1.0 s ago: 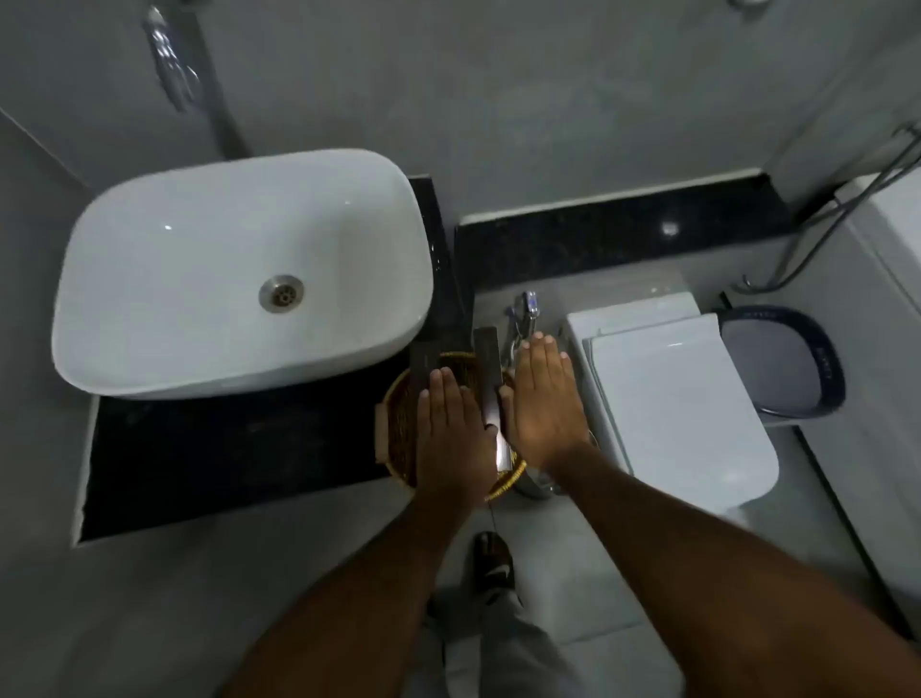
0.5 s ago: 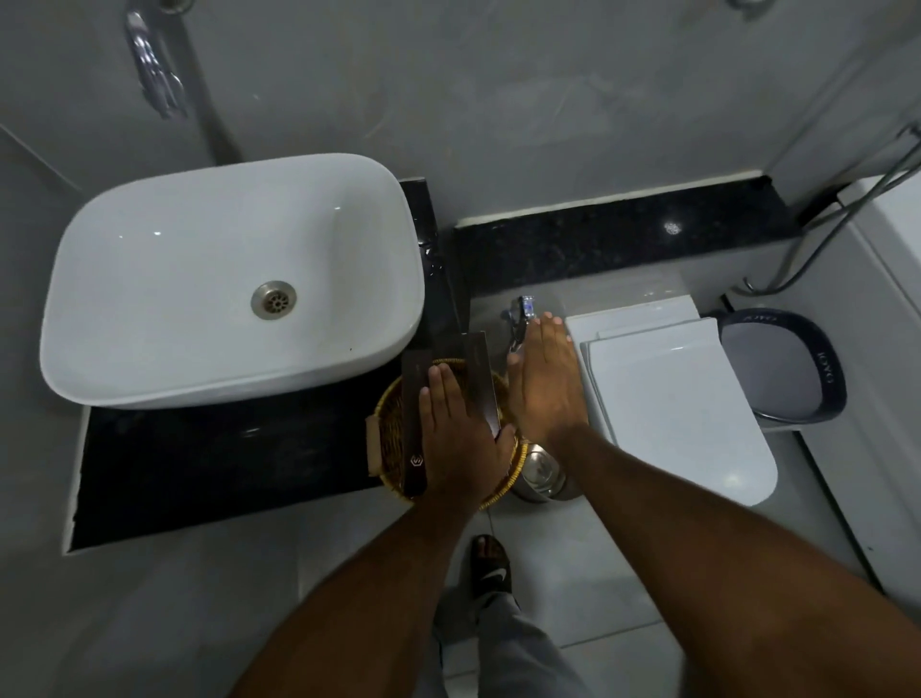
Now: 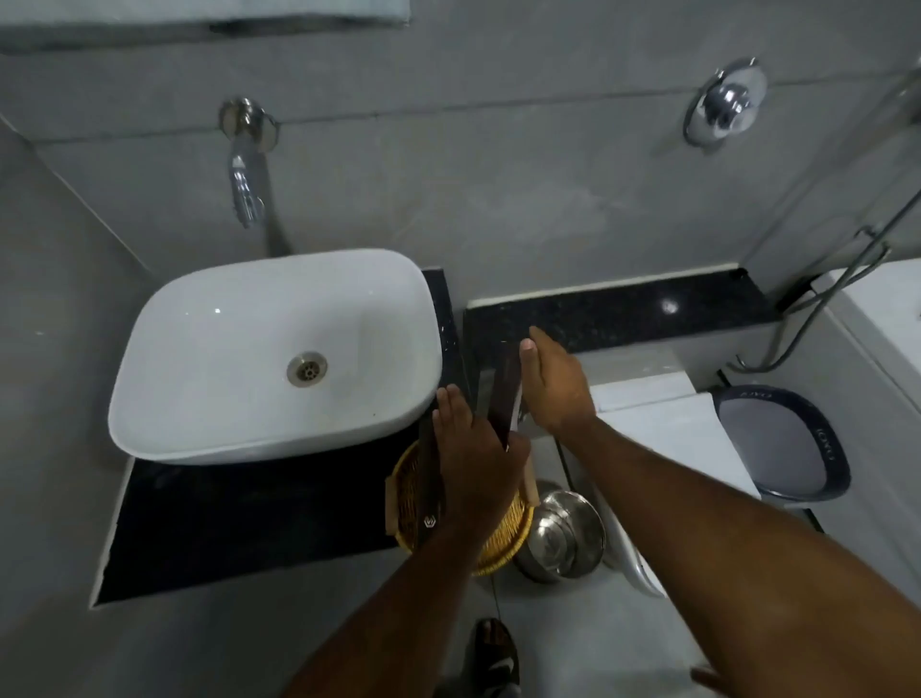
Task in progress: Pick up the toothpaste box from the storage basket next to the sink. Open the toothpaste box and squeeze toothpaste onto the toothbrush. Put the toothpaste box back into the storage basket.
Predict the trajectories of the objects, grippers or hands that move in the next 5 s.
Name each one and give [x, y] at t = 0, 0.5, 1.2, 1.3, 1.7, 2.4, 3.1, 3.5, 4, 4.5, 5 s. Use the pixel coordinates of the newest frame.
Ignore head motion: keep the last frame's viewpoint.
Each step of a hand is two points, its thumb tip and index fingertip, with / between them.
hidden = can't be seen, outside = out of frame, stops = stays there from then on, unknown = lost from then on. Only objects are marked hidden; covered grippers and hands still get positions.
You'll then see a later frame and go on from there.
long brown toothpaste box: [505, 391] [330, 152] [186, 55] [196, 62] [215, 54] outside outside [298, 258] [450, 421] [567, 504] [574, 549]
white toothbrush with mini toothpaste tube: hidden hidden hidden hidden hidden [304, 168] [399, 215] [481, 367] [497, 479] [632, 547] [635, 577]
left hand: [510, 428]/[483, 409] [369, 234]/[343, 210] [231, 168]/[183, 112] [234, 168]/[189, 113] [177, 144]/[161, 76] outside outside [282, 333]/[265, 313] [455, 484]/[437, 473] [553, 552]/[555, 531] [576, 573]/[584, 579]
right hand: [525, 342]/[516, 348] [352, 53]/[358, 83] outside outside outside [317, 148]/[284, 136] [426, 247]/[409, 238] [498, 384]/[496, 381] [496, 504]/[485, 508] [628, 567]/[613, 565] [634, 596]/[625, 598]

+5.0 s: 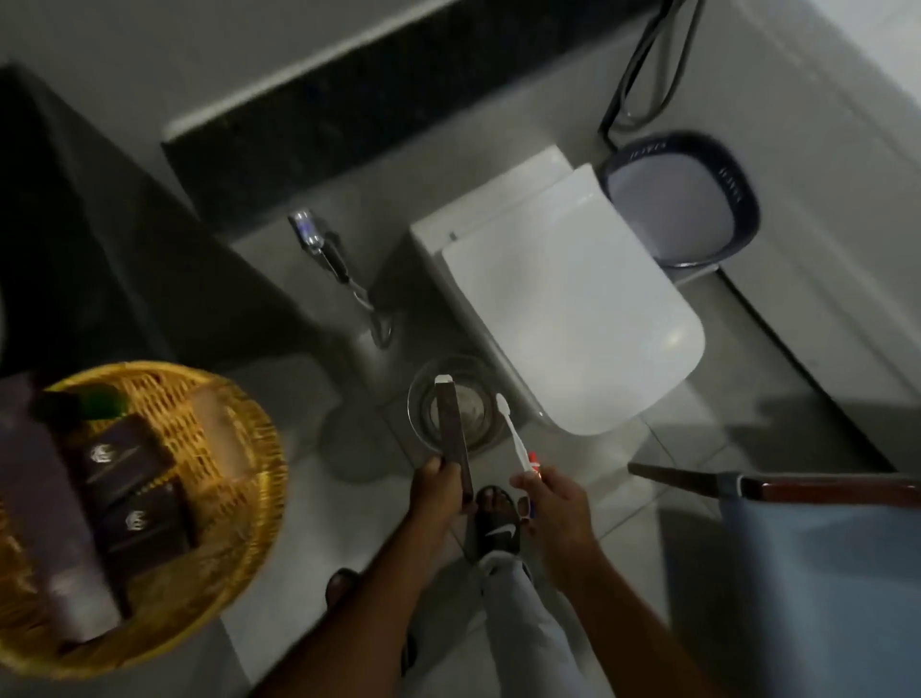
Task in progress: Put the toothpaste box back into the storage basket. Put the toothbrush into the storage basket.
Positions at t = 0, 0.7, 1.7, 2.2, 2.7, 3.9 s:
long brown toothpaste box: [452, 435] [445, 402] stops
white toothbrush with mini toothpaste tube: [521, 452] [512, 430] [17, 549] [109, 487] [152, 457] [172, 493]
left hand: [455, 468]/[466, 472] [453, 455]/[469, 460] outside [75, 376]/[72, 374] [99, 368]/[81, 363] [144, 442]/[172, 431]
right hand: [524, 477]/[512, 484] [528, 456]/[511, 468] [40, 581]/[32, 608] [100, 561]/[101, 551] [170, 521]/[190, 497] [175, 539]/[186, 517]

